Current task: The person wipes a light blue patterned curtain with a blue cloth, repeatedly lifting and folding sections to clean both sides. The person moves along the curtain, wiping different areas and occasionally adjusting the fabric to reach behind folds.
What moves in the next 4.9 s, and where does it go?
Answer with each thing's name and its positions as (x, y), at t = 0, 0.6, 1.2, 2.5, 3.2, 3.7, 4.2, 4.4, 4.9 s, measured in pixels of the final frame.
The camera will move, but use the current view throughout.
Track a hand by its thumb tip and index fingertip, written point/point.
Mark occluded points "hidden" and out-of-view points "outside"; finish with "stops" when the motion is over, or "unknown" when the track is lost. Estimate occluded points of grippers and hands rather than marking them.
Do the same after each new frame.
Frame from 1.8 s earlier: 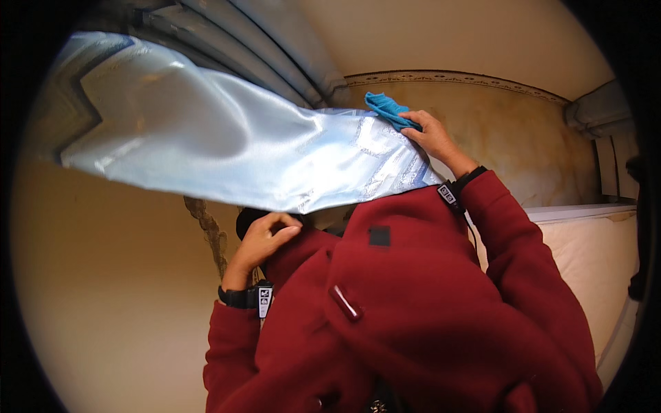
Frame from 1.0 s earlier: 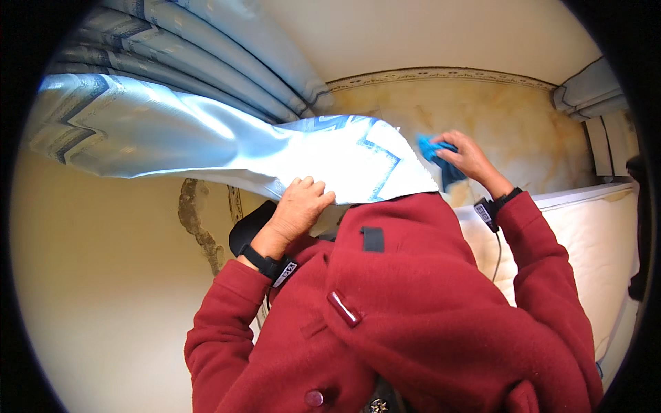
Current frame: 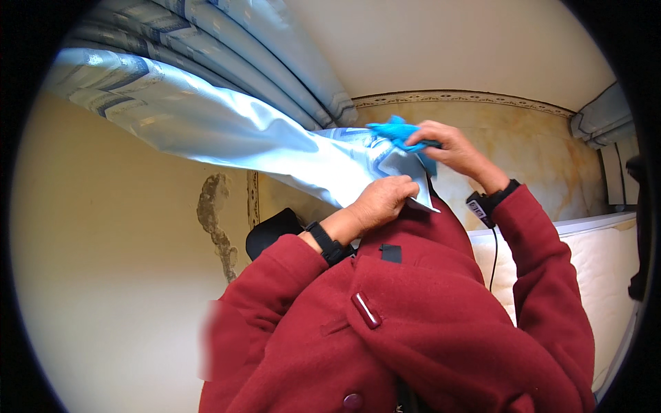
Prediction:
blue cleaning cloth: (403, 135) (369, 203) (369, 188) (112, 133) (276, 199) (276, 215) (245, 253) (225, 247) (255, 254)
light blue zigzag-patterned curtain: (238, 114) (241, 144) (215, 97) (142, 168) (202, 152) (185, 200) (201, 198) (202, 203) (216, 204)
left hand: (404, 200)/(412, 199) (365, 256)/(376, 251) (208, 79)/(174, 96) (173, 211)/(167, 189) (248, 204)/(248, 204) (133, 265)/(137, 247) (208, 257)/(208, 253) (218, 258)/(222, 251) (198, 268)/(200, 264)
right hand: (425, 161)/(410, 155) (401, 216)/(387, 221) (391, 219)/(379, 208) (163, 135)/(125, 144) (287, 193)/(268, 194) (289, 211)/(273, 214) (258, 250)/(238, 259) (246, 249)/(227, 251) (271, 241)/(257, 249)

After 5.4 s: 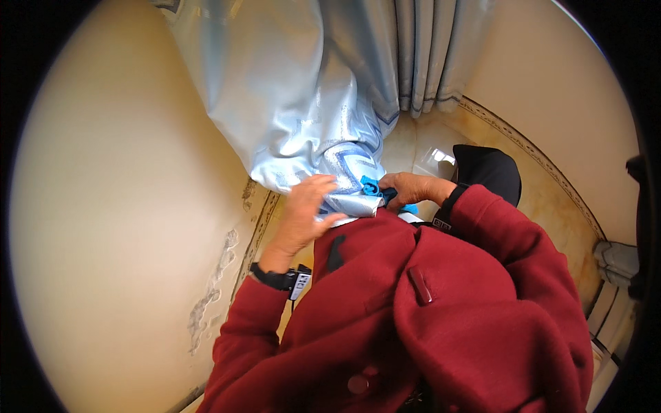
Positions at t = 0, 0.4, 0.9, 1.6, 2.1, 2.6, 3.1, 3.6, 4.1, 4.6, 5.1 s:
blue cleaning cloth: (378, 192) (392, 176) (385, 152) (389, 126) (593, 125) (537, 156) (479, 106) (505, 146) (499, 146) (493, 121) (468, 119)
light blue zigzag-patterned curtain: (310, 98) (314, 88) (319, 96) (311, 63) (406, 46) (383, 71) (368, 67) (359, 35) (373, 22) (380, 11) (396, 45)
left hand: (333, 209)/(325, 181) (336, 191)/(347, 175) (176, 203)/(193, 189) (131, 200)/(148, 160) (347, 172)/(344, 167) (291, 183)/(297, 180) (273, 205)/(280, 202) (422, 200)/(434, 165) (465, 189)/(467, 177) (456, 225)/(454, 218) (393, 218)/(398, 214)
right hand: (389, 208)/(380, 194) (405, 181)/(395, 172) (393, 161)/(385, 155) (398, 142)/(394, 134) (594, 147)/(592, 132) (534, 186)/(529, 150) (488, 137)/(475, 133) (518, 174)/(507, 164) (500, 172)/(492, 155) (497, 160)/(491, 147) (479, 142)/(474, 131)

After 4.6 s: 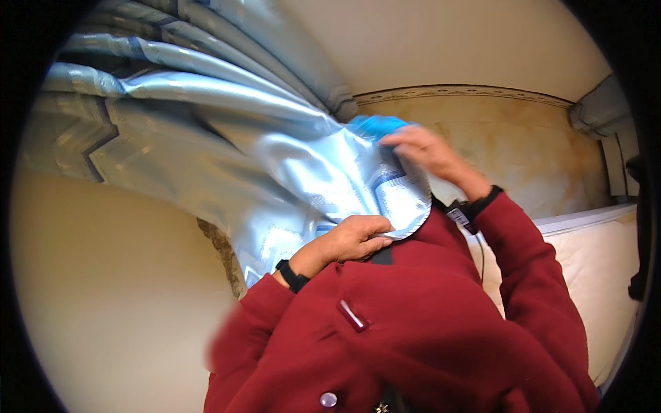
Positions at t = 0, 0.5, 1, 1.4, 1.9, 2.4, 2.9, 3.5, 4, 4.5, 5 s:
blue cleaning cloth: (376, 128) (357, 143) (387, 168) (399, 176) (404, 182) (418, 184) (421, 136) (394, 127) (397, 163) (345, 163) (491, 130)
light blue zigzag-patterned curtain: (227, 129) (255, 145) (234, 109) (237, 111) (218, 118) (223, 126) (241, 115) (245, 124) (241, 117) (233, 126) (282, 122)
left hand: (390, 243)/(388, 237) (333, 272)/(338, 264) (334, 233)/(327, 225) (382, 179)/(378, 192) (375, 180)/(375, 189) (368, 193)/(368, 188) (388, 233)/(379, 227) (342, 246)/(319, 245) (325, 241)/(313, 243) (323, 289)/(294, 276) (311, 229)/(291, 236)
right hand: (402, 157)/(389, 151) (378, 154)/(369, 148) (396, 202)/(384, 185) (419, 201)/(408, 189) (430, 204)/(412, 192) (448, 200)/(428, 186) (424, 136)/(420, 132) (418, 140)/(401, 132) (415, 180)/(397, 151) (343, 167)/(332, 148) (487, 150)/(487, 134)

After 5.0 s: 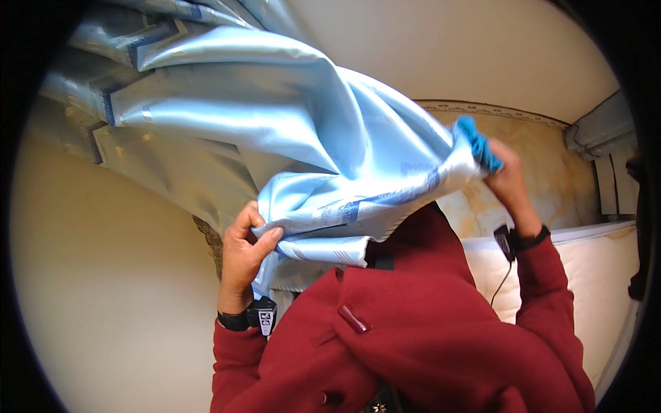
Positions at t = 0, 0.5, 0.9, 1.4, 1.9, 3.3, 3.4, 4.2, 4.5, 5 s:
blue cleaning cloth: (476, 144) (371, 204) (410, 173) (418, 160) (437, 141) (457, 188) (454, 189) (414, 136) (394, 131) (396, 158)
light blue zigzag-patterned curtain: (263, 124) (255, 142) (265, 135) (245, 130) (257, 113) (280, 101) (281, 101) (269, 95) (260, 91) (260, 103)
left hand: (282, 231)/(262, 235) (289, 274)/(272, 268) (267, 286)/(250, 282) (312, 223)/(302, 197) (372, 236)/(373, 232) (409, 207)/(408, 185) (412, 205)/(412, 184) (370, 242)/(382, 232) (344, 251)/(356, 239) (314, 209)/(330, 208)
right hand: (470, 164)/(472, 147) (393, 223)/(376, 219) (421, 181)/(406, 182) (422, 176)/(404, 169) (438, 166)/(422, 156) (468, 214)/(457, 206) (469, 218)/(457, 211) (428, 161)/(415, 151) (423, 163)/(407, 151) (423, 170)/(405, 167)

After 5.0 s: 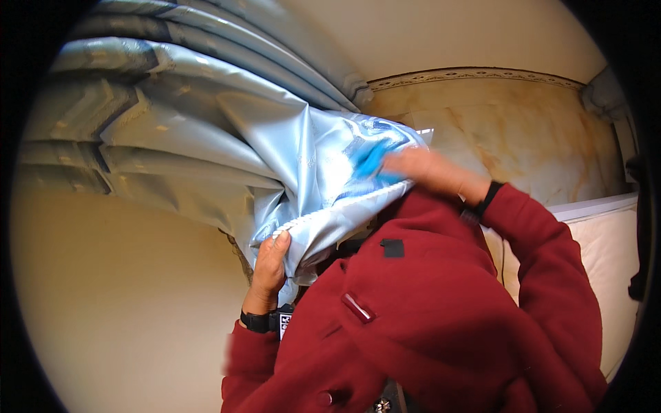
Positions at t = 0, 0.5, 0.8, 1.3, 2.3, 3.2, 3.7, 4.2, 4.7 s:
blue cleaning cloth: (372, 163) (419, 111) (353, 119) (389, 177) (59, 179) (236, 215) (57, 184) (59, 164) (150, 185)
light blue zigzag-patterned curtain: (222, 139) (221, 147) (215, 145) (207, 100) (104, 186) (103, 169) (100, 189) (96, 193) (112, 192)
left hand: (284, 233)/(304, 223) (261, 244)/(282, 227) (373, 247)/(382, 232) (210, 169)/(174, 174) (198, 279)/(191, 233) (187, 260)/(181, 238) (210, 284)/(196, 258) (202, 286)/(182, 262) (187, 295)/(175, 269)
right hand: (403, 173)/(380, 174) (442, 134)/(420, 119) (389, 135)/(355, 113) (391, 211)/(385, 205) (108, 180)/(75, 217) (267, 220)/(231, 227) (80, 176)/(65, 213) (85, 172)/(48, 154) (167, 183)/(135, 166)

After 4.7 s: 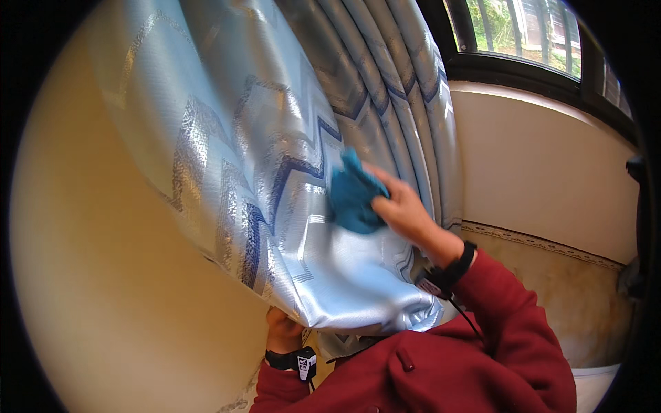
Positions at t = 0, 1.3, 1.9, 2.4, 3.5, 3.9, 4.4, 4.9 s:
blue cleaning cloth: (356, 195) (432, 285) (361, 190) (250, 10) (352, 74) (375, 94) (425, 307) (429, 313)
light blue zigzag-patterned curtain: (289, 165) (342, 176) (319, 136) (327, 164) (304, 169) (321, 156) (330, 150) (348, 156)
left hand: (284, 305)/(290, 276) (346, 301)/(373, 286) (360, 276)/(378, 275) (373, 302)/(386, 295) (342, 322)/(343, 292) (380, 312)/(378, 292) (394, 292)/(391, 281) (437, 327)/(437, 290)
right hand: (374, 206)/(355, 170) (451, 286)/(427, 264) (397, 205)/(366, 207) outside (417, 271)/(402, 266) (406, 145)/(376, 92) (432, 308)/(419, 286) (435, 296)/(423, 266)

